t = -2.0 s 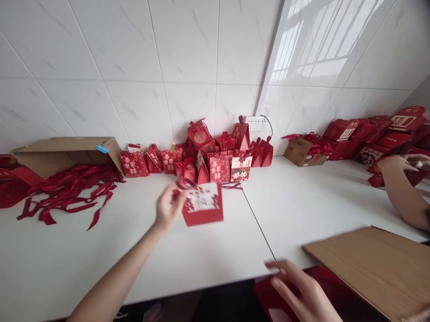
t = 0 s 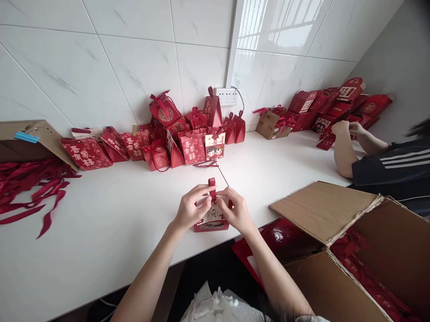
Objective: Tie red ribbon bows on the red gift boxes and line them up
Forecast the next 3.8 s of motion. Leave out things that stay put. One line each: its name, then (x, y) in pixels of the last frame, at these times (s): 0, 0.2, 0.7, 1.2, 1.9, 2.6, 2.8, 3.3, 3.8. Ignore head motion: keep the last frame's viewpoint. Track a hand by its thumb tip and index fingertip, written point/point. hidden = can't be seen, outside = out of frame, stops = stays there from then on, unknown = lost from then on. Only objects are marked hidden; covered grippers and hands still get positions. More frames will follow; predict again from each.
red gift box with wedding couple picture: (212, 216) (212, 216) (212, 216) (212, 217) (214, 236) (238, 205) (242, 210) (265, 229) (327, 280)
left hand: (210, 196)/(218, 188) (211, 196)/(219, 189) (211, 198)/(218, 189) (205, 198)/(206, 192) (206, 229)/(207, 216) (228, 229)/(206, 193) (239, 238)/(207, 193) (238, 222)/(241, 215) (310, 299)/(304, 275)
right hand: (218, 198)/(213, 198) (217, 196)/(214, 199) (217, 196)/(215, 200) (217, 198)/(214, 201) (227, 200)/(224, 185) (255, 211)/(251, 202) (258, 219)/(254, 211) (296, 214)/(274, 211) (389, 292)/(379, 278)

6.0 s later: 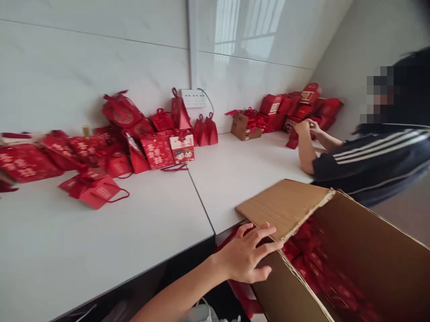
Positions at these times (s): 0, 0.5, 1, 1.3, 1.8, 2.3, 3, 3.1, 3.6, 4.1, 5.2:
red gift box with ribbon bow and cord handle: (94, 189) (92, 192) (147, 209) (172, 216) (167, 218) (167, 220) (166, 219) (165, 219) (170, 220) stops
left hand: (269, 267)/(281, 245) (94, 185)/(49, 181) (151, 224)/(111, 203) (164, 253)/(146, 233) (142, 221)/(138, 238) (152, 258)/(151, 272) (161, 212)/(162, 213) (162, 212)/(161, 214) (164, 211)/(158, 217) (166, 212)/(158, 217) (147, 211)/(140, 225)

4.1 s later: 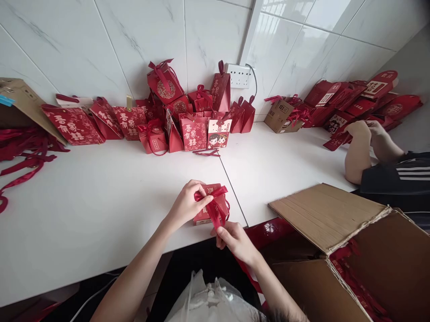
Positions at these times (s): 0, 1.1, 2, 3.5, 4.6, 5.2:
left hand: (210, 196)/(203, 199) (194, 192)/(187, 203) (201, 190)/(199, 185) (213, 193)/(209, 195) (197, 184)/(195, 191) (188, 188)/(184, 201)
right hand: (216, 225)/(213, 238) (230, 188)/(233, 202) (222, 204)/(228, 222) (237, 200)/(239, 220) (216, 181)/(223, 192) (223, 191)/(224, 199)

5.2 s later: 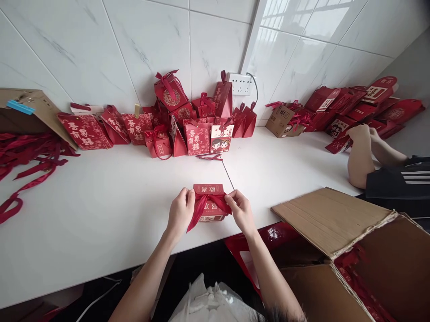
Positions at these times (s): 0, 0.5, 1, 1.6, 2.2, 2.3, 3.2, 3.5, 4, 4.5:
red gift box with ribbon bow and cord handle: (210, 202) (210, 202) (211, 204) (211, 205) (212, 205) (212, 205) (259, 225) (275, 234) outside outside
left hand: (193, 191)/(189, 203) (198, 192)/(188, 204) (198, 194)/(189, 205) (198, 194)/(189, 206) (197, 195)/(191, 207) (196, 194)/(189, 207) (263, 249)/(273, 263) (263, 238)/(264, 245) (344, 278)/(355, 280) (336, 273)/(345, 276)
right hand: (226, 194)/(228, 203) (229, 200)/(235, 215) (223, 223)/(225, 238) (195, 249)/(204, 261) (232, 193)/(235, 207) (237, 193)/(238, 205) (253, 244)/(293, 207) (269, 258)/(323, 222) outside outside

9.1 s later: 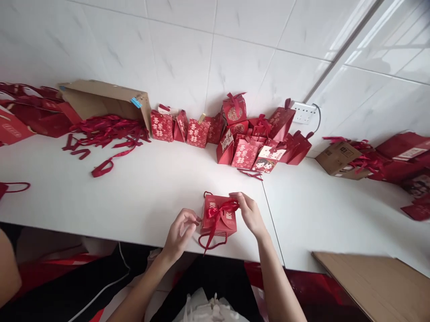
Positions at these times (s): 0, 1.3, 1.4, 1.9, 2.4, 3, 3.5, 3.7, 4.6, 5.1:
red gift box with ribbon bow and cord handle: (219, 216) (246, 213) (250, 213) (260, 222) (241, 216) (244, 220) (235, 207) (236, 205) stops
left hand: (193, 223)/(193, 224) (180, 198)/(181, 200) (191, 185)/(195, 185) (247, 138)/(243, 160) (242, 201)/(243, 206) (247, 207)/(244, 205) (234, 188)/(235, 196) (234, 192)/(236, 195) (234, 191)/(235, 196) (237, 193)/(236, 196)
right hand: (238, 191)/(229, 196) (298, 199)/(298, 206) (299, 187)/(297, 194) (303, 161)/(286, 179) (250, 206)/(248, 205) (255, 204)/(252, 212) (243, 194)/(242, 198) (247, 194)/(244, 197) (245, 193)/(244, 197) (247, 191)/(244, 196)

